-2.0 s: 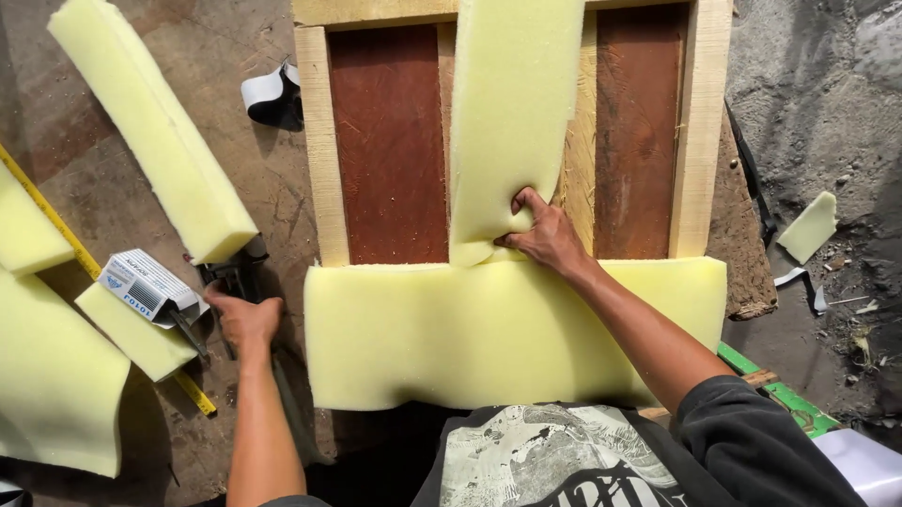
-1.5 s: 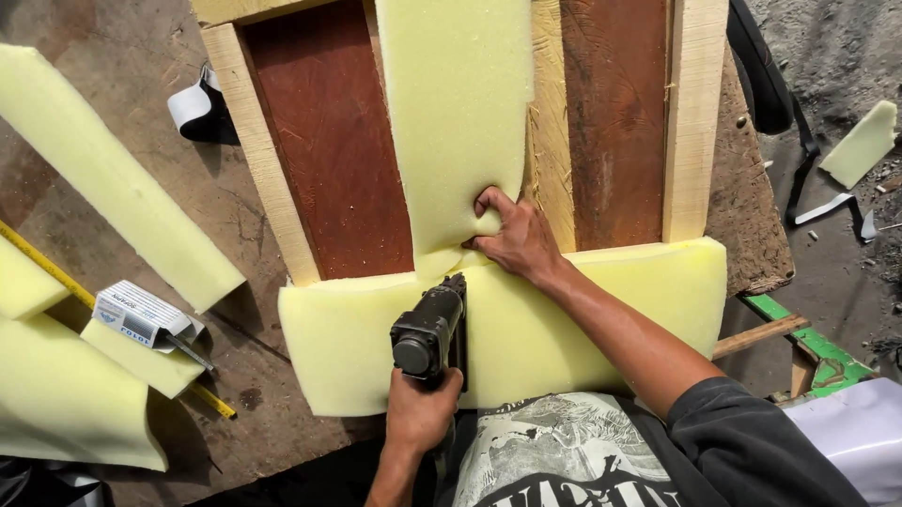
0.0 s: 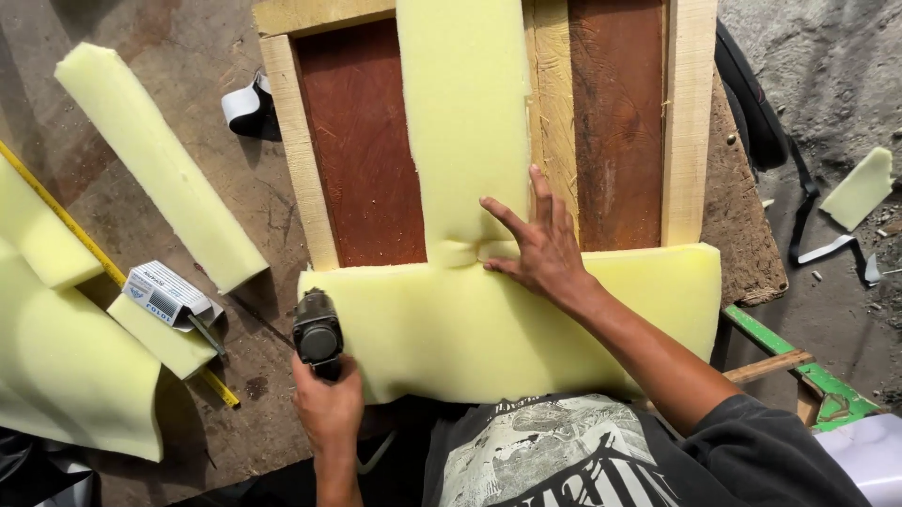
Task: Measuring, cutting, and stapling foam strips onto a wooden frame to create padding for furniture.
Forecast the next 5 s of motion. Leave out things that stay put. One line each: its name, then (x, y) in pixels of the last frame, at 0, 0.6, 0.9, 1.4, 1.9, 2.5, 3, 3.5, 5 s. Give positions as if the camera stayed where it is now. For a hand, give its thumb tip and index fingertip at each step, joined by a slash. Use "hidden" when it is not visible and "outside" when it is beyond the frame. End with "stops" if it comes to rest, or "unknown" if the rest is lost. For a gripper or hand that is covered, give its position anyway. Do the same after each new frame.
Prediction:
black pneumatic staple gun: (318, 335) (269, 353) stops
wooden frame with foam panel: (500, 190) (500, 190) (506, 199) (560, 132) (531, 144) stops
narrow yellow foam strip: (162, 169) (162, 169) (162, 169) (162, 169) (230, 122) (330, 125) (332, 131) (336, 137) (312, 143)
wide yellow foam strip: (468, 113) (468, 113) (468, 107) (483, 48) (392, 97) stops
left hand: (347, 359)/(314, 348) (322, 277)/(290, 263) (344, 226)/(297, 213) (290, 230)/(248, 236) (235, 285)/(255, 268) (377, 286)/(359, 275) (384, 297)/(388, 303) (370, 278)/(376, 277) (376, 264)/(368, 261)
right hand: (490, 263)/(485, 206) (511, 290)/(491, 276) (652, 346)/(723, 357) (742, 186)/(837, 166) (300, 252)/(311, 211) (343, 261)/(381, 242) (366, 262)/(389, 245) (361, 284)/(386, 267) (371, 270)/(368, 252)

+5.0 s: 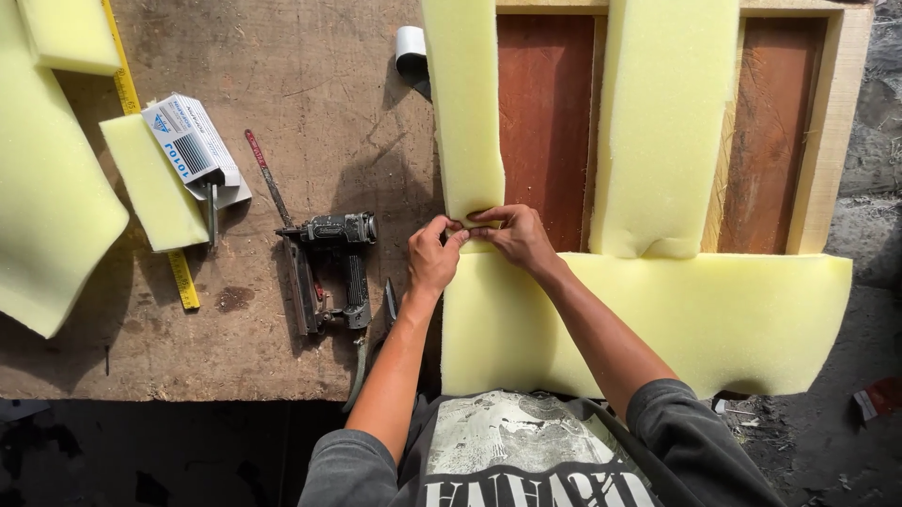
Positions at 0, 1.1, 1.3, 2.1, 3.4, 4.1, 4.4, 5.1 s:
black pneumatic staple gun: (328, 268) (438, 295) (448, 288) (478, 294) (394, 309) stops
narrow yellow foam strip: (465, 92) (486, 119) (485, 111) (481, 122) (478, 110) stops
narrow yellow foam strip with ragged edge: (70, 31) (70, 31) (70, 31) (70, 31) (70, 31) (70, 31) (70, 31) (437, 77)
left hand: (469, 234)/(461, 228) (448, 330)/(426, 332) (458, 328)/(434, 324) (471, 319)/(468, 302) (457, 266)/(458, 262) (416, 230)/(405, 218) (110, 21)/outside (487, 247)/(462, 217)
right hand: (469, 237)/(471, 220) (479, 240)/(481, 233) (481, 238)/(479, 229) (485, 240)/(482, 233) (496, 271)/(491, 267) (485, 272)/(488, 256) (483, 257)/(501, 246) (841, 283)/(863, 276)

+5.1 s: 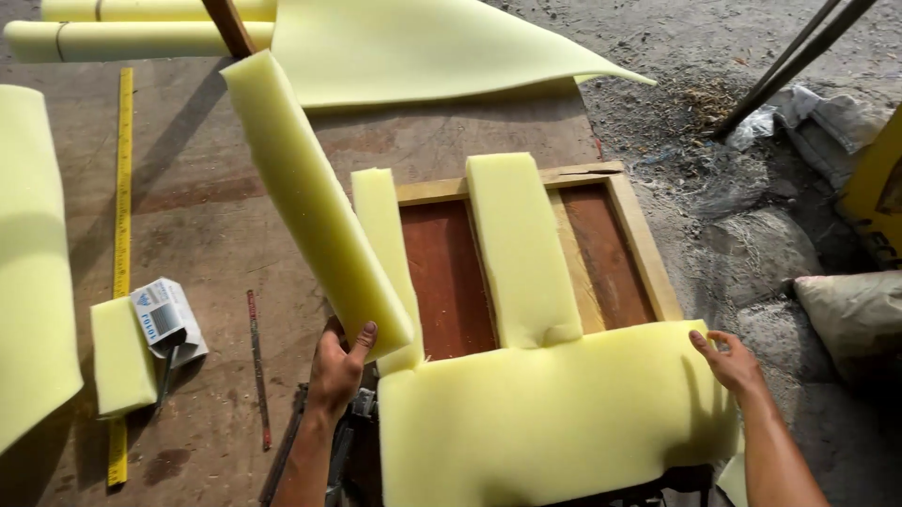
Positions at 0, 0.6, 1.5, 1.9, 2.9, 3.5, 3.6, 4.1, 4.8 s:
black pneumatic staple gun: (345, 430) (345, 430) (345, 430) (345, 430) (328, 412) (550, 403) (615, 401) (681, 358) (701, 346)
narrow yellow foam strip with ragged edge: (317, 208) (663, 241) (673, 250) (678, 245) (665, 241) (661, 254) (660, 256) (646, 251) (667, 249)
left hand: (373, 321)/(361, 314) (672, 317)/(639, 327) (675, 351)/(643, 331) (665, 357)/(655, 350) (337, 436)/(304, 423) (574, 438)/(569, 445) (640, 432)/(629, 436) (702, 384)/(702, 389) (715, 373)/(726, 374)
right hand: (690, 332)/(714, 328) (681, 358)/(673, 359) (684, 354)/(683, 324) (687, 359)/(674, 328) (673, 353)/(667, 344) (672, 344)/(667, 334) (672, 344)/(666, 333) (669, 346)/(662, 339) (679, 338)/(673, 330)

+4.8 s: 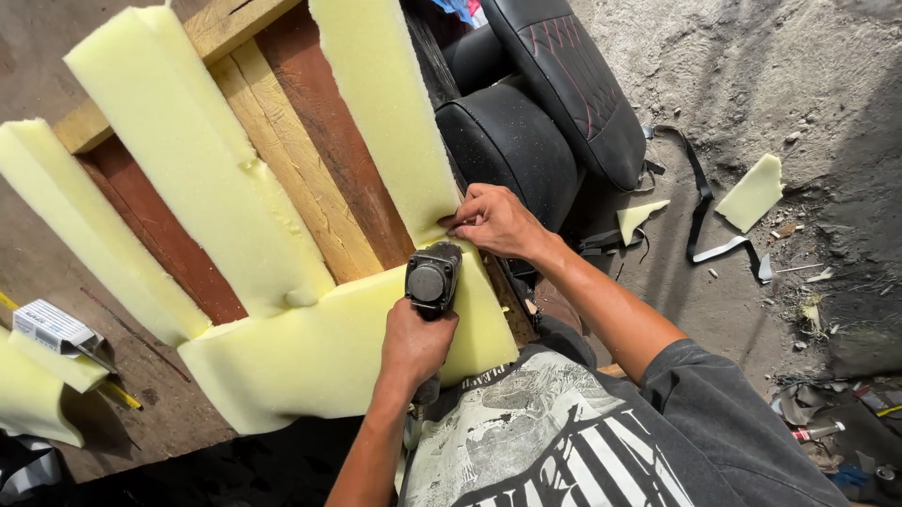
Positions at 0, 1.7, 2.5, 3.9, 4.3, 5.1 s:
black pneumatic staple gun: (433, 279) hidden (177, 381) stops
wooden frame with foam panel: (282, 232) (320, 206) (282, 214) (221, 266) (231, 236) (216, 234)
narrow yellow foam strip: (99, 232) (96, 209) (350, 370) (312, 371) (295, 331) (211, 367)
narrow yellow foam strip with ragged edge: (388, 106) (391, 18) (0, 147) (186, 305) (215, 304) (186, 298)
wide yellow foam strip: (202, 162) (230, 152) (230, 261) (278, 325) (268, 303) (305, 283)
left hand: (439, 319)/(438, 331) (113, 101)/(77, 64) (267, 340)/(247, 345) (153, 322)/(158, 316) (99, 205)/(105, 199) (196, 343)/(207, 322)

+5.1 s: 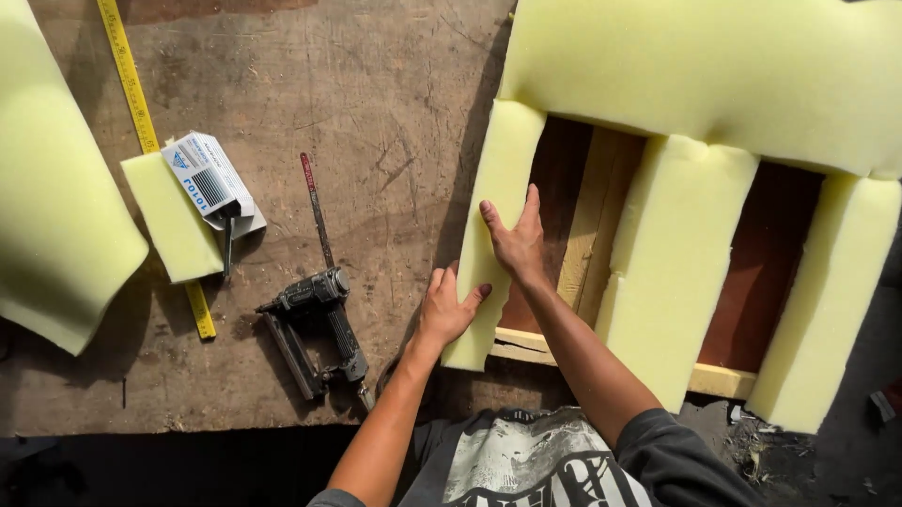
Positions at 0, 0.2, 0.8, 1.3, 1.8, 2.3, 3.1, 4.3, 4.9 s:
black pneumatic staple gun: (317, 331) (317, 331) (317, 331) (311, 323) (387, 404) (451, 396) (461, 384) (781, 479) (805, 457)
wooden frame with foam panel: (684, 190) (678, 213) stops
narrow yellow foam strip: (827, 303) (823, 359) (823, 359) (823, 359) (823, 359) (823, 359) (823, 359) (886, 331) (827, 299)
left hand: (486, 283)/(461, 268) (475, 342)/(450, 321) (469, 340)/(455, 328) (367, 331)/(309, 328) (411, 441)/(399, 436) (461, 436)/(456, 423) (474, 425)/(463, 410) outside (826, 499)/(796, 476)
right hand: (483, 201)/(535, 188) (472, 272)/(520, 249) (442, 316)/(443, 283) (447, 318)/(466, 312) (442, 329)/(458, 304) (449, 317)/(465, 306) (685, 338)/(735, 324) (826, 381)/(812, 376) (796, 374)/(795, 366)

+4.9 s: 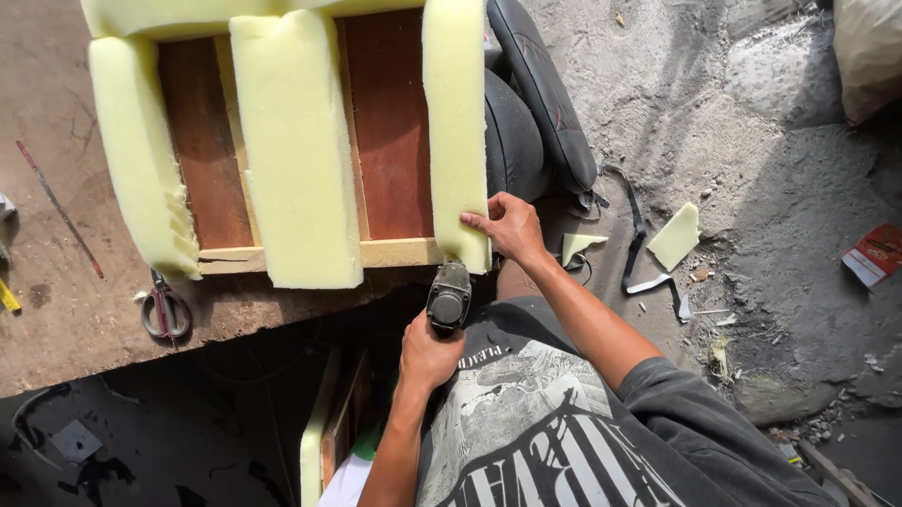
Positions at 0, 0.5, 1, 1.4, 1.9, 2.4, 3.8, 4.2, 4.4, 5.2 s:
black pneumatic staple gun: (448, 299) (469, 293) (317, 331) (130, 311) (117, 303) (117, 303) (269, 300) (296, 296) (311, 305) (335, 294)
wide yellow foam strip: (296, 149) (296, 149) (296, 149) (300, 162) (313, 158) (303, 154) (304, 151) (300, 150) (298, 148) (295, 144)
left hand: (458, 334)/(454, 321) (469, 326)/(468, 317) (340, 355)/(330, 351) (167, 305)/(141, 315) (304, 218)/(301, 209) (222, 228)/(186, 216) (280, 335)/(284, 343) (297, 333)/(302, 332) (306, 341)/(311, 330) (328, 330)/(332, 318)
right hand: (465, 222)/(485, 216) (466, 222)/(489, 214) (420, 214)/(447, 182) (295, 218)/(341, 192) (310, 200)/(343, 186) (299, 214)/(345, 187) (305, 210)/(350, 172) (300, 217)/(346, 174) stops

